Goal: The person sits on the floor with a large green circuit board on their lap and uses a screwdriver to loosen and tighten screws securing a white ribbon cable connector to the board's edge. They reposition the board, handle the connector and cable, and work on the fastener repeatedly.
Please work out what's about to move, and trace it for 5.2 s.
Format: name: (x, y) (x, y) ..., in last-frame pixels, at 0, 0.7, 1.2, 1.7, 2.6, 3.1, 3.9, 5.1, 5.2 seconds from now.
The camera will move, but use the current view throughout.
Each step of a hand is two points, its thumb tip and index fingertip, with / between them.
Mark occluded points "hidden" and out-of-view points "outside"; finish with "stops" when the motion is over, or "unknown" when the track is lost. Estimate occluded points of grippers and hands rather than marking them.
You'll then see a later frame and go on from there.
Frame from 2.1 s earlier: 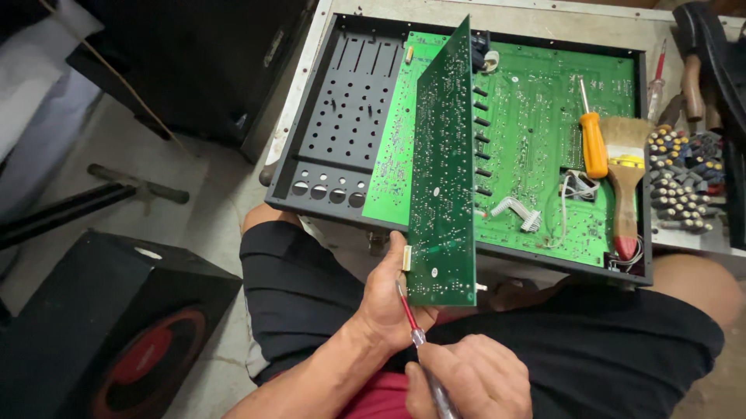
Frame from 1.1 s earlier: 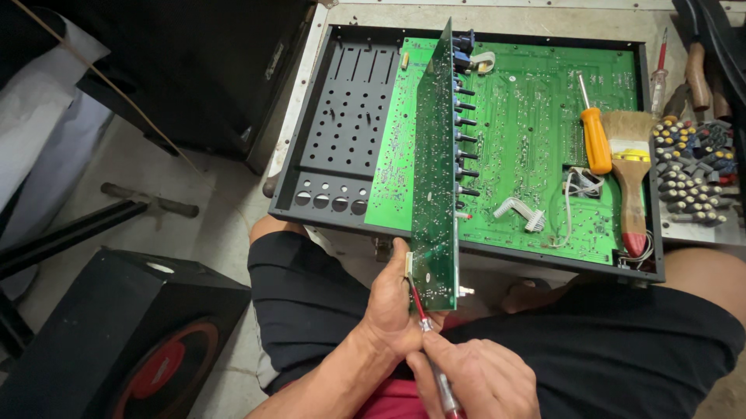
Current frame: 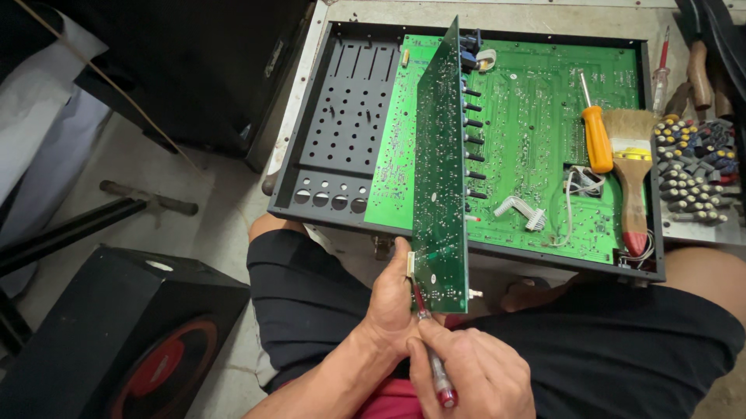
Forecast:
long green circuit board: (441, 177) (440, 174) (439, 175) (438, 172) (430, 165) (437, 169) (454, 164) (446, 153) (445, 153)
red screwdriver with clear handle: (431, 345) (404, 313) (399, 294) (391, 299) (541, 158) (550, 148) stops
white ribbon cable with connectors: (520, 207) (520, 207) (520, 207) (520, 207) (520, 207) (515, 205) (438, 241) (427, 242) (427, 241)
left hand: (400, 237)/(444, 245) (392, 228)/(436, 237) (390, 230)/(433, 234) (386, 224)/(430, 228) (365, 212)/(403, 214) (375, 217)/(411, 217) (396, 223)/(417, 235) (379, 214)/(416, 223) (377, 212)/(415, 220)
right hand: (415, 338)/(427, 323) (404, 327)/(409, 310) (407, 321)/(405, 296) (399, 316)/(405, 300) (531, 204)/(534, 183) (521, 219)/(533, 204) (445, 265)/(442, 256) (431, 245)/(436, 207) (433, 246)/(436, 210)

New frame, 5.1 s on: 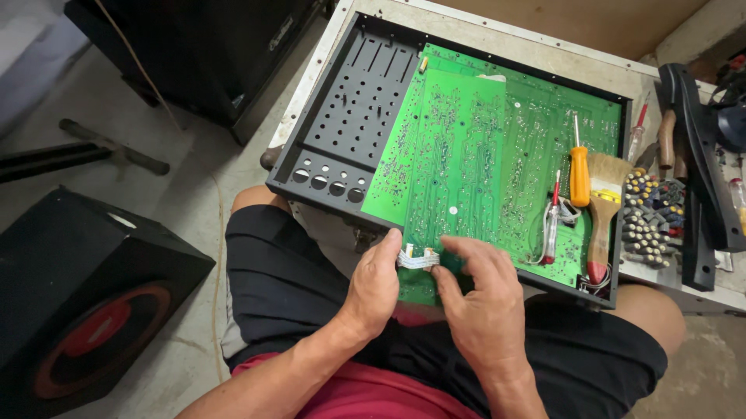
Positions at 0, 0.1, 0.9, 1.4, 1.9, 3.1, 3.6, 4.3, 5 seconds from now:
long green circuit board: (457, 189) (457, 189) (459, 179) (457, 174) (451, 164) (451, 164) (451, 164) (446, 150) (441, 137)
white ribbon cable with connectors: (417, 260) (417, 259) (410, 252) (408, 246) (437, 234) (424, 211) (422, 213) (395, 211) (389, 198)
left hand: (391, 232)/(419, 244) (391, 230)/(419, 242) (385, 217)/(421, 245) (378, 212)/(417, 239) (413, 243)/(410, 202) (400, 220)/(411, 216) (369, 207)/(373, 198) (377, 218)/(378, 213) (374, 206)/(377, 202)
right hand: (437, 270)/(448, 239) (438, 270)/(447, 241) (433, 259)/(433, 245) (426, 257)/(432, 246) (457, 258)/(449, 257) (435, 227)/(428, 218) (433, 222)/(435, 215) (405, 215)/(413, 205) (397, 202)/(405, 189)

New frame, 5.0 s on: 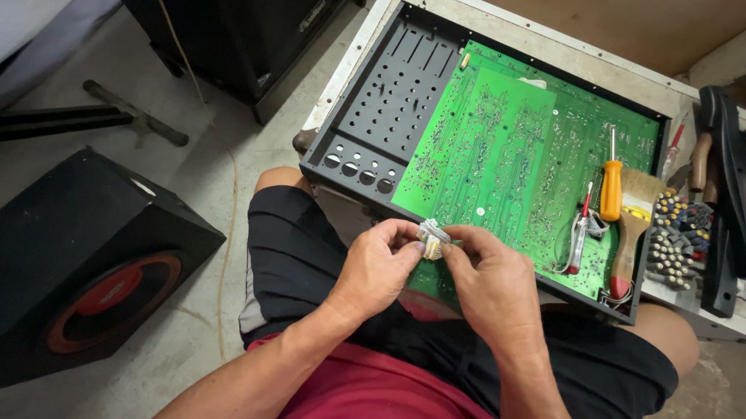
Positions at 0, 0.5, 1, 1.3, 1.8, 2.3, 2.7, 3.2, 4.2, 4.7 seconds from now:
long green circuit board: (488, 190) (486, 185) (487, 183) (486, 182) (487, 183) (494, 183) (491, 181) (507, 200) (511, 201) (514, 200)
white ribbon cable with connectors: (434, 236) (432, 234) (434, 234) (432, 240) (435, 247) (463, 238) (466, 232) (489, 248) (492, 244) (486, 240)
left hand: (421, 245)/(422, 240) (424, 265)/(431, 229) (430, 258)/(434, 233) (429, 257)/(432, 230) (421, 247)/(432, 223) (433, 252)/(441, 228) (432, 244)/(441, 220) (448, 259)/(453, 234) (458, 256)/(462, 233) (462, 258)/(465, 237)
right hand: (446, 248)/(452, 234) (447, 244)/(449, 232) (448, 243)/(452, 232) (444, 250)/(450, 237) (456, 259)/(451, 249) (465, 257)/(461, 241) (467, 250)/(462, 235) (489, 266)/(485, 252) (493, 258)/(490, 245) (492, 252)/(494, 228)

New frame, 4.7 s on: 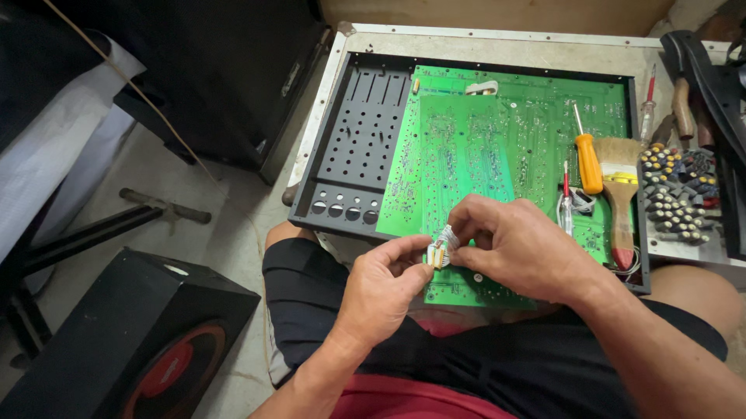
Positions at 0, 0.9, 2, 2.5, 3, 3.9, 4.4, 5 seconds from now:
white ribbon cable with connectors: (445, 244) (439, 245) (433, 245) (431, 249) (430, 245) (429, 250) (448, 259) (458, 264)
right hand: (453, 256)/(451, 230) (447, 257)/(452, 234) (443, 255)/(434, 231) (441, 257)/(444, 243) (440, 250)/(440, 236) (440, 252)/(436, 239) (456, 258)/(450, 248) (462, 257)/(458, 251)

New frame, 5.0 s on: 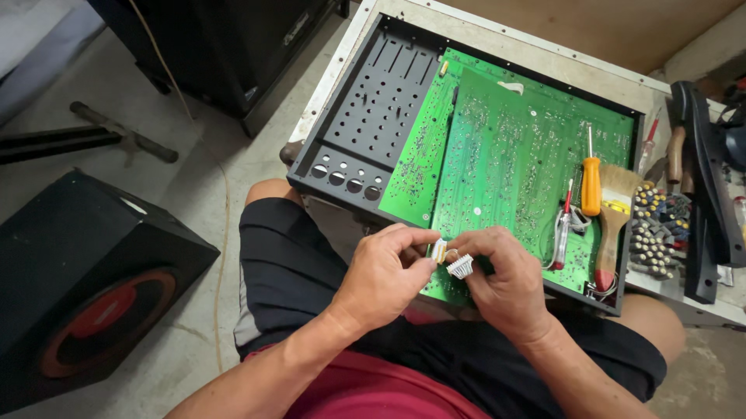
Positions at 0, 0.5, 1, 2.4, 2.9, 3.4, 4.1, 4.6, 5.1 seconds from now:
long green circuit board: (483, 192) (477, 191) (473, 190) (477, 189) (477, 184) (474, 179) (474, 174) (468, 163) (466, 157)
white ribbon cable with connectors: (457, 264) (442, 253) (435, 250) (446, 252) (444, 245) (445, 231) (456, 229) (441, 223) (435, 222)
left hand: (432, 262)/(436, 238) (427, 260)/(431, 235) (418, 259)/(419, 242) (424, 240)/(427, 246) (426, 238)/(428, 243) (426, 233)/(427, 242) (432, 229)/(436, 236) (424, 219)/(427, 228) (420, 213)/(423, 222)
right hand: (461, 257)/(461, 252) (451, 256)/(450, 243) (440, 261)/(448, 241) (451, 264)/(446, 248) (444, 255)/(446, 242) (441, 241)/(452, 234) (448, 239)/(454, 234) (440, 232)/(438, 221) (433, 229)/(433, 214)

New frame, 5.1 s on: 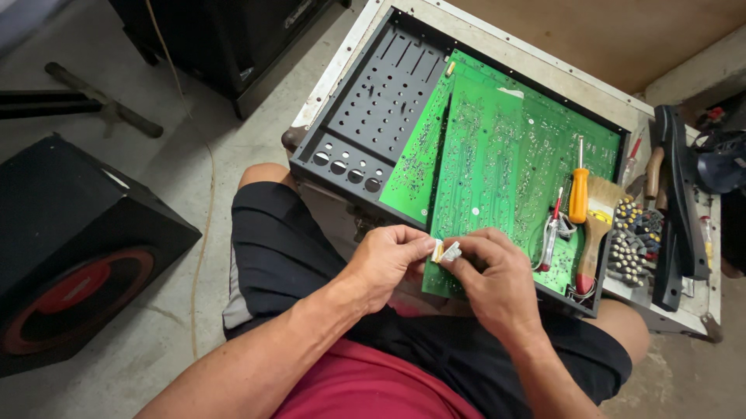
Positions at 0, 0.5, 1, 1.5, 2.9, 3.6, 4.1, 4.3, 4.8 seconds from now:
long green circuit board: (479, 190) (473, 184) (472, 180) (468, 173) (464, 162) (463, 156) (465, 151) (460, 150) (468, 155)
white ribbon cable with connectors: (449, 251) (439, 240) (433, 240) (431, 218) (445, 213) (432, 230) (439, 232) (436, 233) (437, 238)
left hand: (431, 239)/(432, 246) (425, 232)/(427, 240) (424, 229)/(424, 237) (419, 219)/(422, 228) (431, 221)/(429, 227) (428, 249)/(424, 228) (428, 247)/(425, 226) (430, 248)/(425, 226) (433, 254)/(431, 230)
right hand: (447, 259)/(447, 244) (434, 246)/(440, 239) (433, 245)/(437, 233) (434, 229)/(439, 222) (447, 220)/(450, 214) (440, 232)/(456, 239) (441, 233)/(447, 236) (443, 235)/(441, 232) (446, 237)/(440, 234)

